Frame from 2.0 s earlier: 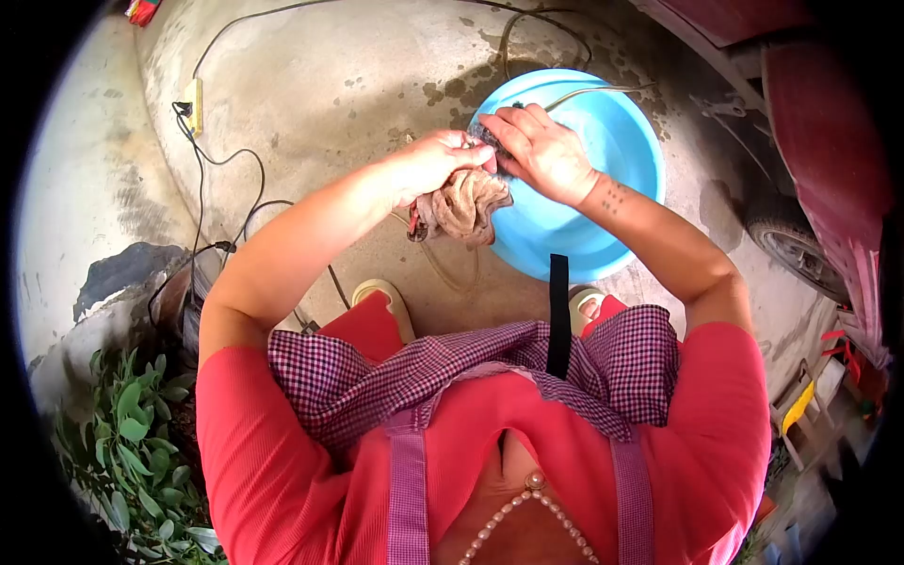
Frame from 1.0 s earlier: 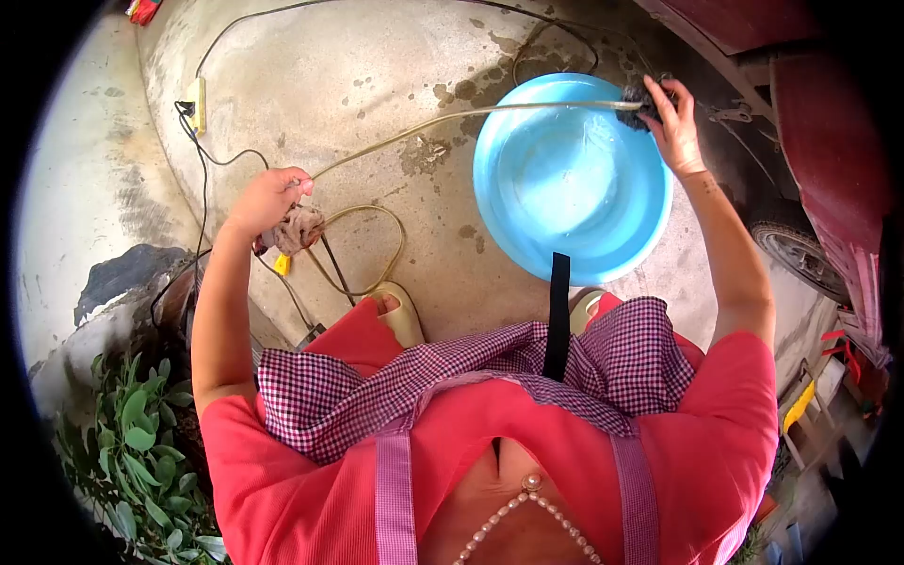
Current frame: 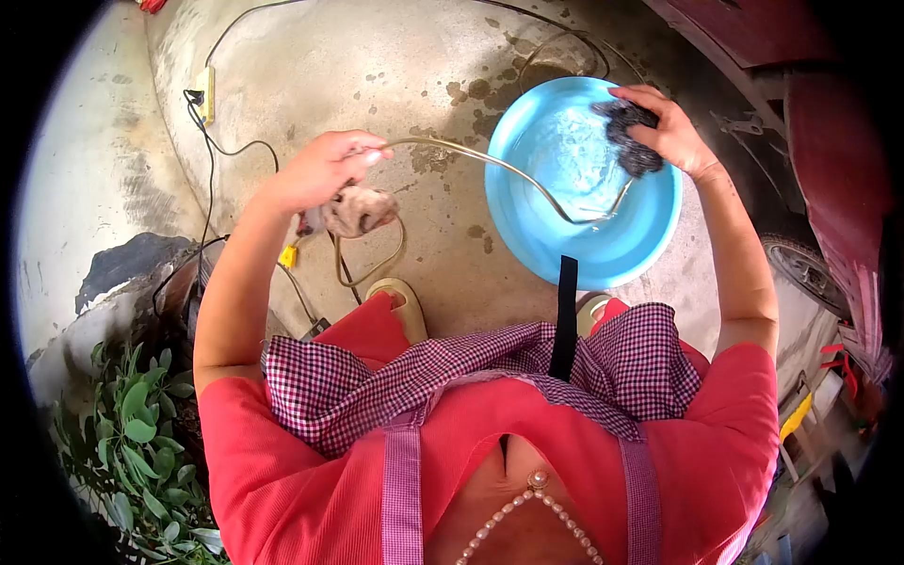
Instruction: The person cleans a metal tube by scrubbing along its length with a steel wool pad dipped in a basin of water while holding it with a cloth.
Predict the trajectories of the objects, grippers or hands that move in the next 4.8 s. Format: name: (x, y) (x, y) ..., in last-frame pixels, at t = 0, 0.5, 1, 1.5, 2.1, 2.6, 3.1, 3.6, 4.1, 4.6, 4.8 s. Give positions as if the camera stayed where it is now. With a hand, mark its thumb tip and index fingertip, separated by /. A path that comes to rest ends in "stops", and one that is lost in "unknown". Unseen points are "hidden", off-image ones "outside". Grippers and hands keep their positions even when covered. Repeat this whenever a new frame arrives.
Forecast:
long yellowish tube-like cord: (480, 155) (585, 202) (576, 204) (448, 165) (471, 132) (523, 148) (500, 138) (495, 120) (509, 117) (531, 119) (514, 122)
steel wool pad: (631, 137) (533, 171) (527, 167) (622, 160) (567, 185) (568, 150) (602, 119) (630, 103) (668, 123) (696, 140) (678, 128)
crumpled beige cloth: (352, 210) (463, 204) (443, 206) (262, 259) (351, 202) (466, 214) (406, 224) (367, 208) (373, 195) stops
left hand: (376, 155)/(384, 155) (498, 147)/(479, 152) (452, 177)/(443, 168) (257, 235)/(252, 228) (367, 156)/(384, 124) (496, 167)/(481, 167) (422, 175)/(416, 185) (378, 162)/(375, 173) (379, 148)/(376, 159) (385, 145)/(382, 153) (384, 149)/(383, 154)
right hand: (635, 131)/(614, 94) (517, 151)/(512, 116) (517, 156)/(523, 136) (619, 153)/(622, 143) (560, 158)/(557, 155) (566, 140)/(568, 129) (608, 129)/(606, 90) (648, 107)/(642, 76) (687, 115)/(676, 88) (714, 127)/(704, 104) (691, 113)/(678, 86)

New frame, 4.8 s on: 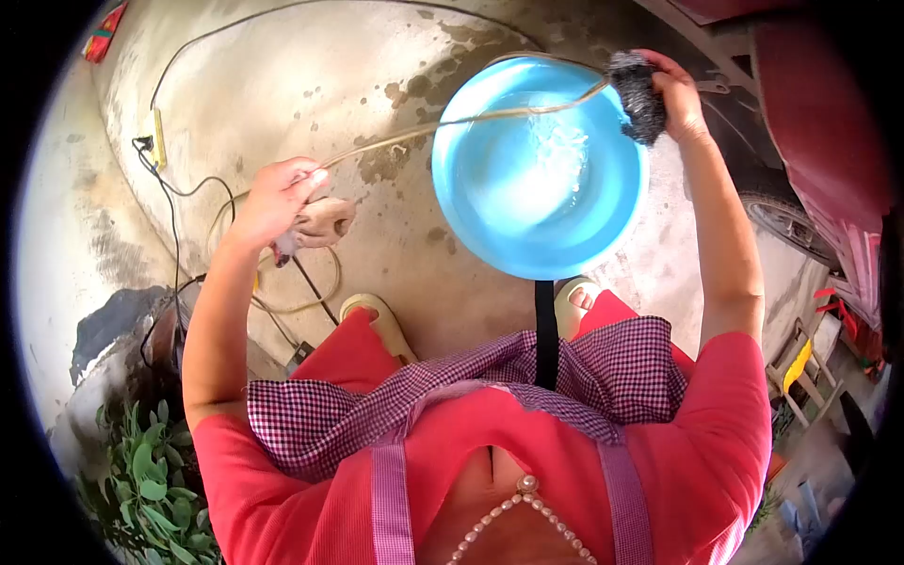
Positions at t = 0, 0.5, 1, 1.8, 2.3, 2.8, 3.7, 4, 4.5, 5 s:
long yellowish tube-like cord: (452, 121) (399, 131) (391, 119) (522, 95) (477, 136) (491, 102) (462, 136) (515, 77) (447, 164) (499, 75)
steel wool pad: (637, 97) (631, 133) (542, 152) (513, 171) (535, 141) (533, 134) (508, 114) (481, 130) (481, 163) (470, 142)
crumpled beige cloth: (316, 223) (303, 243) (341, 235) (452, 218) (427, 195) (452, 177) (421, 209) (428, 194) (410, 229) (413, 204)
left hand: (321, 175)/(322, 178) (313, 198)/(312, 201) (358, 180)/(365, 182) (480, 171)/(488, 169) (447, 151)/(447, 148) (468, 129)/(462, 129) (455, 155)/(454, 157) (438, 143)/(446, 151) (438, 176)/(441, 185) (423, 151)/(430, 151)
right hand: (650, 80)/(632, 53) (639, 114)/(620, 93) (531, 156)/(524, 116) (512, 176)/(494, 127) (520, 137)/(509, 90) (537, 86)/(517, 91) (508, 74)/(488, 87) (487, 80)/(462, 97) (471, 120)/(461, 109) (457, 99)/(455, 98)

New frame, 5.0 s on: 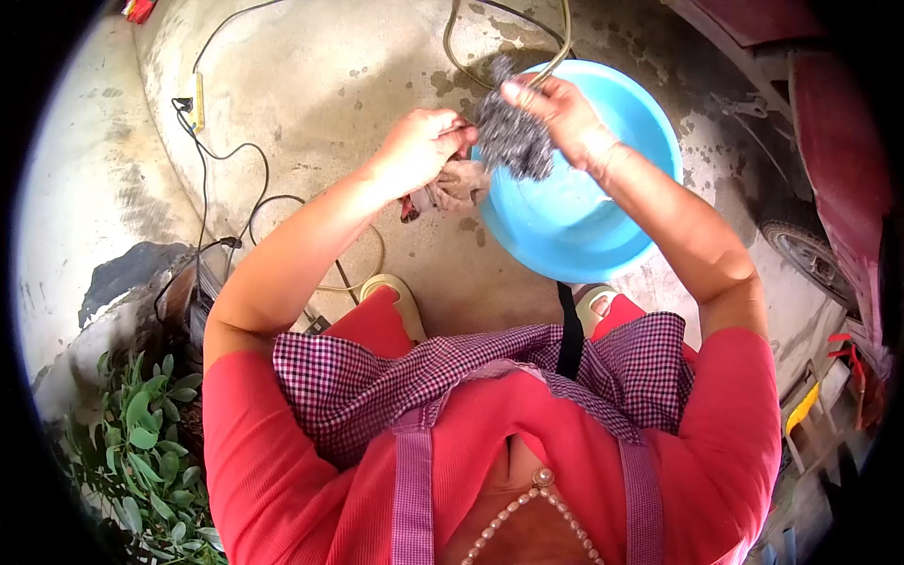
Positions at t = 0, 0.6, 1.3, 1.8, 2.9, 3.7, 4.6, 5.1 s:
long yellowish tube-like cord: (545, 72) (449, 117) (481, 91) (440, 75) (401, 92) (453, 142) (480, 125) (455, 100)
steel wool pad: (511, 133) (498, 97) (643, 18) (508, 73) (580, 39) (499, 116) (581, 42) (544, 54)
crumpled beige cloth: (449, 188) (421, 168) (391, 193) (391, 172) (268, 214) (423, 217) (406, 233) (383, 211)
left hand: (464, 137)/(471, 138) (429, 137)/(424, 124) (412, 141)/(410, 141) (402, 116)/(408, 126) (274, 174)/(276, 165) (430, 160)/(427, 162) (425, 193)/(416, 192) (406, 157)/(413, 150)
right hand: (503, 88)/(501, 89) (499, 57)/(480, 79) (658, 13)/(649, 8) (526, 38)/(494, 48) (587, 17)/(580, 23) (494, 76)/(490, 90) (585, 22)/(572, 25) (549, 21)/(537, 29)

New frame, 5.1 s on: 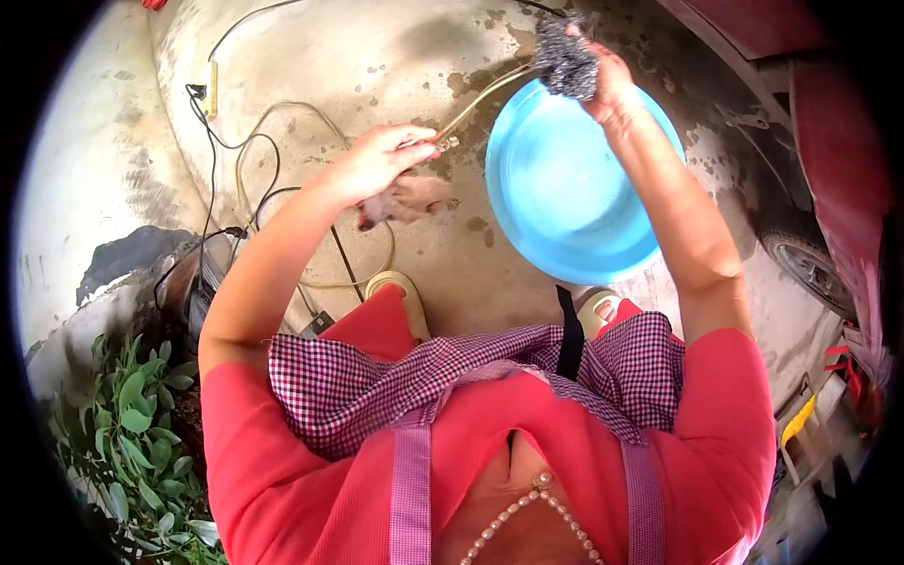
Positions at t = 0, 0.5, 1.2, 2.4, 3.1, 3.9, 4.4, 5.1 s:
long yellowish tube-like cord: (480, 97) (455, 136) (490, 91) (490, 112) (431, 123) (415, 136) (408, 151) (543, 120)
steel wool pad: (564, 61) (490, 114) (613, 39) (592, 168) (592, 168) (592, 168) (592, 168) (576, 168)
crumpled beige cloth: (404, 201) (448, 184) (406, 214) (422, 206) (368, 209) (366, 210) (372, 220) (470, 193)
left hand: (431, 148)/(436, 143) (453, 133)/(460, 135) (435, 164)/(441, 151) (435, 153)/(434, 159) (384, 151)/(387, 160) (374, 166)/(375, 160) (381, 172)/(385, 168) (499, 148)/(505, 139)
right hand: (571, 29)/(559, 36) (487, 75)/(486, 87) (623, 27)/(607, 25) (555, 223)/(565, 226) (351, 342)/(335, 310) (441, 381)/(430, 365) (442, 371)/(412, 356) (587, 194)/(575, 156)

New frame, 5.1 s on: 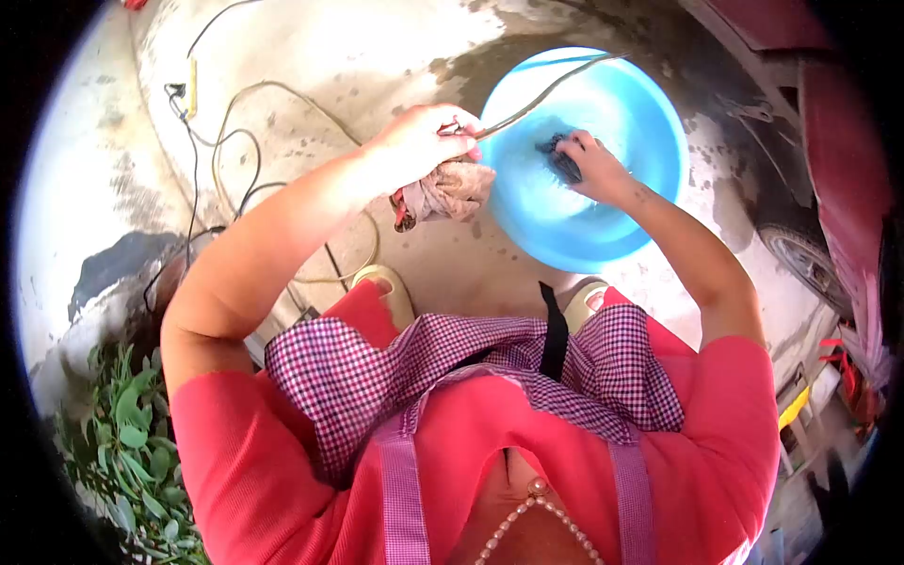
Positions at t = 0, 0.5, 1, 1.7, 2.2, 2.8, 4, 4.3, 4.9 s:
long yellowish tube-like cord: (523, 112) (567, 106) (573, 102) (557, 85) (584, 109) (485, 104) (523, 91) (495, 81) (543, 95)
steel wool pad: (564, 157) (570, 141) (596, 134) (558, 136) (610, 65) (635, 40) (620, 67) (673, 95) (588, 146)
crumpled beige cloth: (444, 192) (505, 192) (507, 190) (500, 208) (521, 201) (338, 238) (433, 181) (404, 184) (478, 168)
left hand: (474, 143)/(482, 133) (535, 142)/(535, 146) (540, 138)/(536, 142) (535, 163)/(529, 163) (561, 146)/(547, 150) (346, 206)/(349, 183) (461, 132)/(457, 143) (434, 131)/(433, 143) (497, 120)/(499, 121)
right hand: (575, 185)/(562, 145) (595, 139)/(561, 122) (624, 121)/(593, 113) (559, 126)/(553, 99) (611, 32)/(604, 35) (639, 17)/(631, 15) (638, 58)/(623, 50) (676, 97)/(679, 68) (595, 147)/(574, 122)

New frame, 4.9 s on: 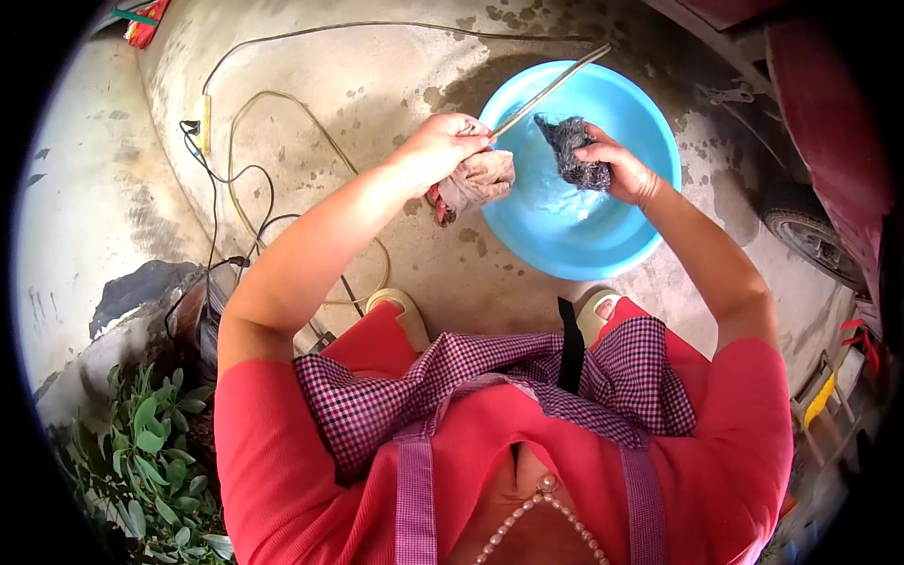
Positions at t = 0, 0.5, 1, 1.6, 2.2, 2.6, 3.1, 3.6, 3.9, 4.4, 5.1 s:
long yellowish tube-like cord: (525, 109) (522, 119) (551, 77) (537, 74) (282, 278) (546, 93) (465, 122) (477, 123) (483, 98) (526, 133) (488, 144)
steel wool pad: (576, 153) (571, 108) (535, 125) (533, 135) (613, 81) (648, 61) (526, 108) (534, 109) (512, 107) (564, 69) (559, 178)
crumpled beige cloth: (473, 184) (478, 192) (481, 205) (487, 197) (434, 213) (383, 231) (451, 219) (412, 208) (437, 189) (459, 245) (436, 252)
left hand: (486, 137)/(488, 138) (505, 146)/(503, 142) (512, 157)/(505, 164) (510, 149)/(511, 155) (514, 146)/(508, 159) (407, 164)/(417, 186) (484, 173)/(484, 178) (458, 159)/(455, 135) (473, 130)/(472, 143) (509, 189)/(502, 200) (466, 202)/(468, 199)
right hand: (579, 151)/(560, 131) (579, 85)/(563, 84) (524, 112)/(533, 100) (525, 117)/(509, 115) (644, 59)/(627, 64) (645, 30)/(638, 31) (532, 86)/(524, 87) (536, 90)/(523, 86) (516, 84)/(502, 81) (549, 46)/(552, 45) (571, 198)/(548, 170)

